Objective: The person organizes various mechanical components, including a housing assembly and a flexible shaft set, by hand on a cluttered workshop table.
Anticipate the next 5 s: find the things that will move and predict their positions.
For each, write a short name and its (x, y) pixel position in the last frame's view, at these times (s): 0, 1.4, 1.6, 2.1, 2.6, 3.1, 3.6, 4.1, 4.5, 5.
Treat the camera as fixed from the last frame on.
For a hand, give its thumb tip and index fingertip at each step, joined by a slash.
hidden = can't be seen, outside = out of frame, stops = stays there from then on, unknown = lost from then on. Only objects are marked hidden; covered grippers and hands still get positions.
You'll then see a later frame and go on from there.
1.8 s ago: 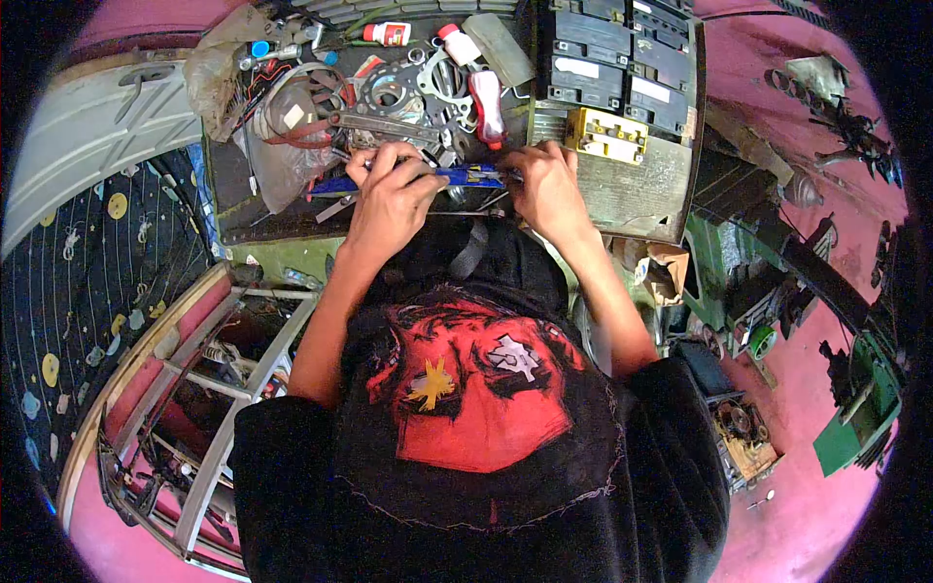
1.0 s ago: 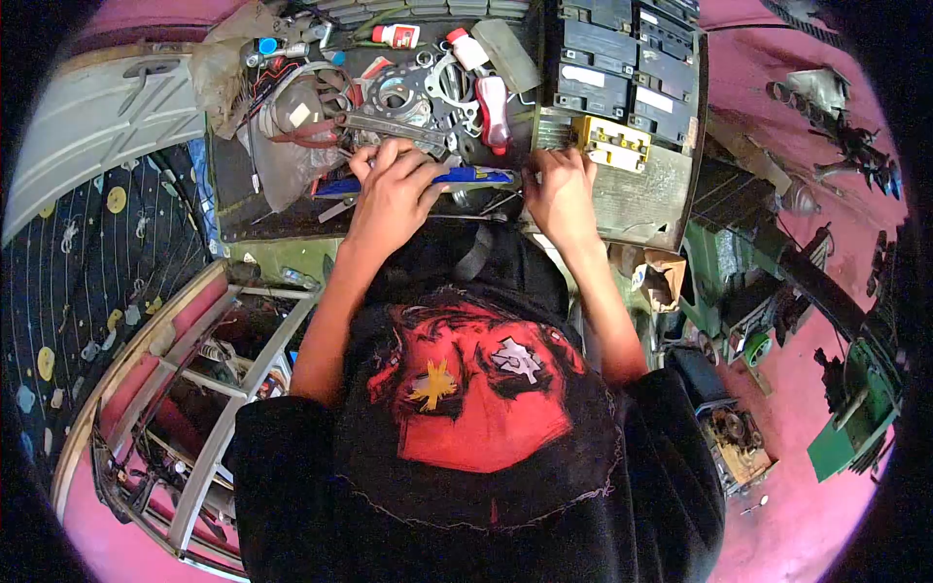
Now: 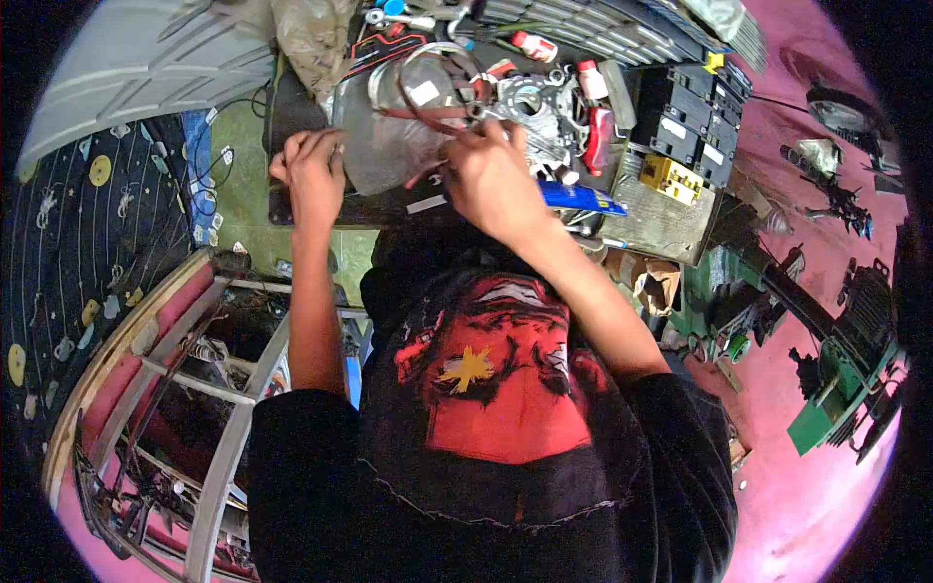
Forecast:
long blue plastic package with yellow print: (551, 194) (551, 194) (534, 197) (538, 191) (526, 188) (528, 188) (524, 189) (509, 186) (514, 182) (529, 178)
long thin flexible shaft: hidden (354, 135) (366, 146) (516, 211) (660, 227) (661, 230) (627, 208) (605, 193) hidden hidden
left hand: (337, 151)/(341, 136) (359, 175)/(381, 163) (385, 197)/(408, 183) (517, 228)/(538, 214) (601, 208)/(613, 190) (602, 220)/(609, 212) (603, 215)/(610, 208) (605, 212)/(610, 205) (601, 205)/(609, 197) (589, 192)/(592, 178)
right hand: (453, 172)/(455, 158) (403, 197)/(404, 190) (444, 225)/(445, 207) (579, 256)/(588, 246) (709, 277)/(716, 267) (701, 269)/(707, 264) (659, 229)/(662, 217) (613, 205)/(611, 195) (615, 205)/(611, 192) (620, 201)/(620, 184)

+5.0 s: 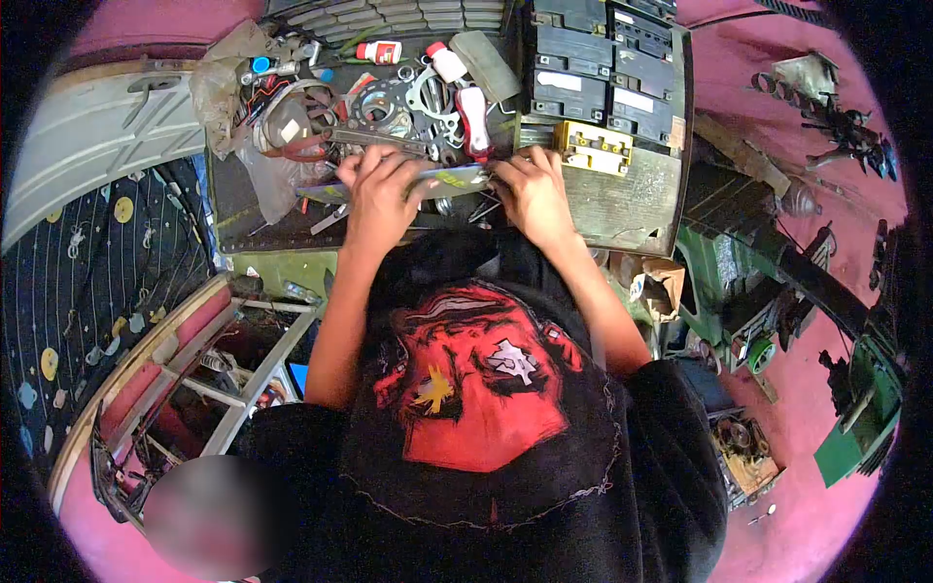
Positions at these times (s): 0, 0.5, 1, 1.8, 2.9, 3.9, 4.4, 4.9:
long blue plastic package with yellow print: (423, 182) (415, 177) (413, 177) (414, 172) outside outside stops
left hand: (429, 184)/(428, 167) (371, 199)/(371, 189) (383, 221)/(376, 185) (367, 209)/(369, 176) outside (334, 182)/(314, 158) (329, 235)/(312, 215) (249, 209)/(229, 198)
right hand: (498, 186)/(492, 166) (490, 155)/(488, 142) (479, 176)/(449, 143) (481, 186)/(459, 151) outside (526, 176)/(530, 152) (549, 139)/(549, 114) (350, 140)/(346, 118)

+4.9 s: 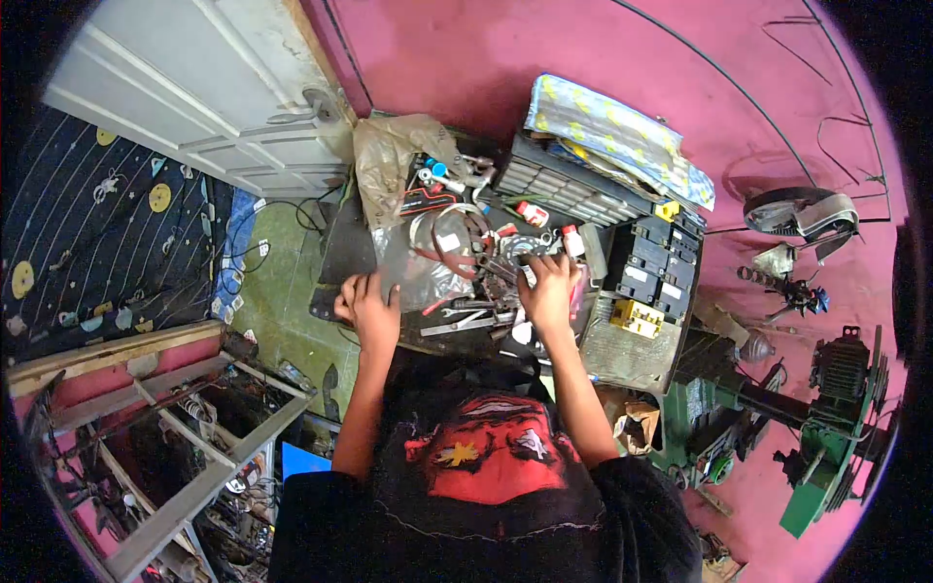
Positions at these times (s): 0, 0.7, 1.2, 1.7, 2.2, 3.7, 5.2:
translucent beige plastic bag: (391, 157) (393, 156) (379, 152) (383, 148) (503, 241) (559, 285) (599, 300)
left hand: (395, 290)/(381, 271) (370, 216)/(367, 202) (336, 199)/(334, 192) (292, 173)/(290, 164) (339, 221)/(340, 217) (517, 296)/(489, 246) (574, 295)/(585, 254)
right hand: (521, 277)/(526, 261) (462, 186)/(461, 180) (458, 174)/(458, 165) (477, 146)/(478, 132) (655, 311)/(656, 303) (605, 325)/(613, 310) (603, 359)/(615, 363)

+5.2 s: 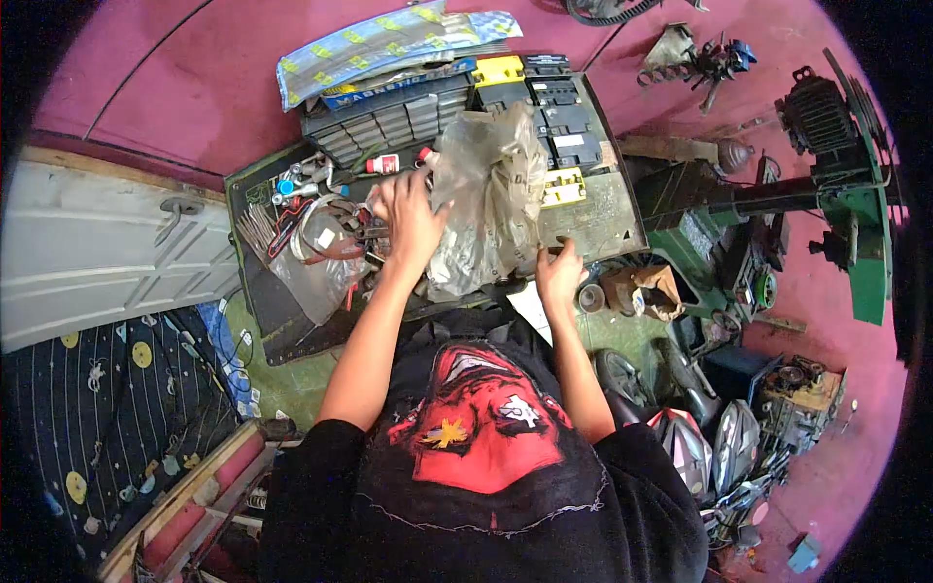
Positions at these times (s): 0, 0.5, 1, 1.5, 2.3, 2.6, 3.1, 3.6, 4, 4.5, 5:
translucent beige plastic bag: (488, 197) (473, 216) (427, 246) (429, 242) (448, 217) (454, 226) (453, 253) (449, 247) (436, 257) (452, 243) (452, 243)
left hand: (448, 209)/(425, 166) (428, 226)/(418, 224) (377, 224)/(376, 216) (384, 238)/(379, 235) (394, 227)/(375, 210) (446, 297)/(437, 266) (419, 255)/(406, 228) (421, 266)/(406, 242) (365, 284)/(348, 269) (272, 221)/(266, 209) (272, 200)/(276, 183)
right hand: (539, 250)/(557, 246) (533, 236)/(538, 233) (480, 281)/(481, 237) (456, 274)/(448, 256) (555, 224)/(576, 194) (495, 267)/(481, 250) (487, 228)/(480, 203) (488, 222)/(479, 206) (456, 224)/(447, 211) (323, 206)/(317, 197) (294, 191)/(289, 184)

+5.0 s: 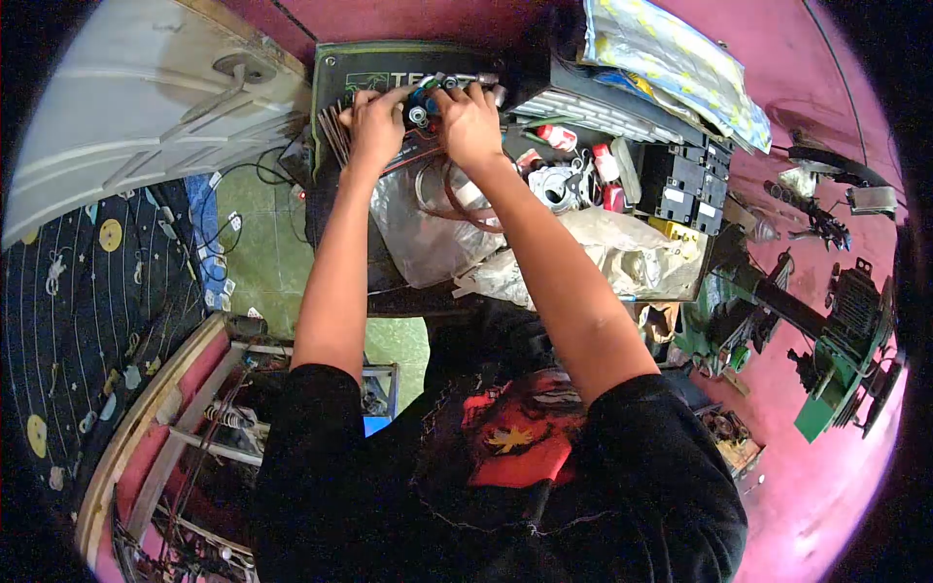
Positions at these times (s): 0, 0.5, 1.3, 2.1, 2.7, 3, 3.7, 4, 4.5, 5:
blue and silver hose fitting: (421, 105) (433, 108) (603, 282) (612, 261) stops
red and silver hose fitting: hidden hidden (431, 112) (431, 112) (431, 112) (431, 112) (417, 124) (445, 154) (591, 261) (612, 261)
left hand: (398, 106)/(414, 87) (418, 125)/(411, 93) (602, 295)/(608, 279) (603, 273)/(609, 257) (420, 199)/(412, 181) (404, 142)/(398, 127) (410, 137)/(398, 109) (430, 166)/(427, 147) (584, 273)/(597, 253) (617, 275)/(622, 260)
right hand: (444, 113)/(437, 99) (453, 133)/(452, 103) (625, 302)/(631, 285) (636, 281)/(642, 266) (533, 208)/(534, 194) (445, 147)/(446, 134) (435, 136)/(437, 121) (456, 168)/(458, 147) (600, 277)/(608, 260) (626, 279)/(630, 266)

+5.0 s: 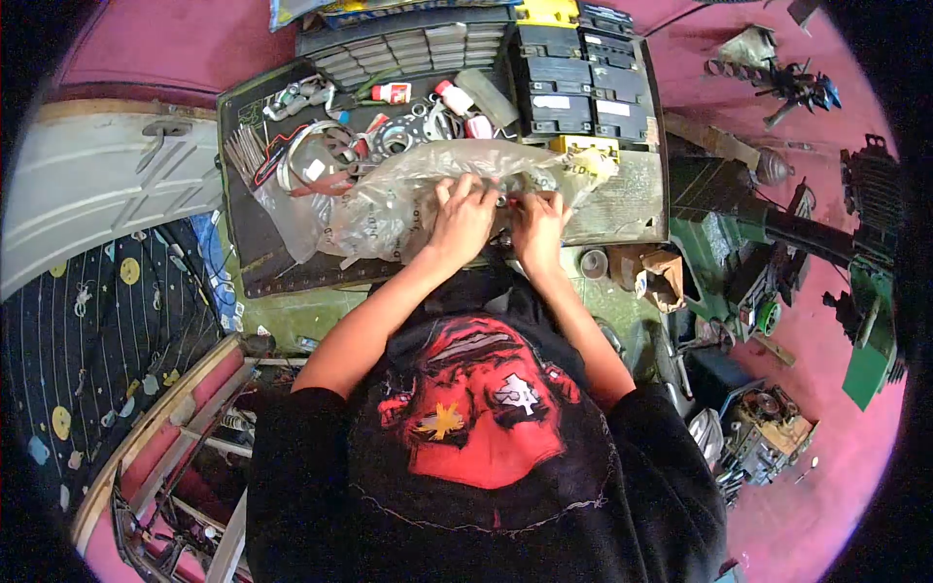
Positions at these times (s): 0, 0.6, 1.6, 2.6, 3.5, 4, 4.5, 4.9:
silver elbow pipe fitting: (292, 106) (292, 106) (281, 112) (338, 182) (466, 196) (445, 197) hidden hidden
left hand: (493, 210)/(497, 191) (432, 192)/(431, 179) (266, 122)/(259, 103) (312, 185)/(304, 164) (438, 207)/(436, 185) (359, 185)/(352, 170) (275, 134)/(271, 123) (288, 108)/(284, 95)
right hand: (517, 215)/(517, 197) (506, 204)/(508, 188) (297, 110)/(292, 101) (378, 193)/(362, 166) (512, 202)/(508, 181) (469, 186)/(468, 173) (325, 123)/(318, 109) (321, 101)/(332, 96)

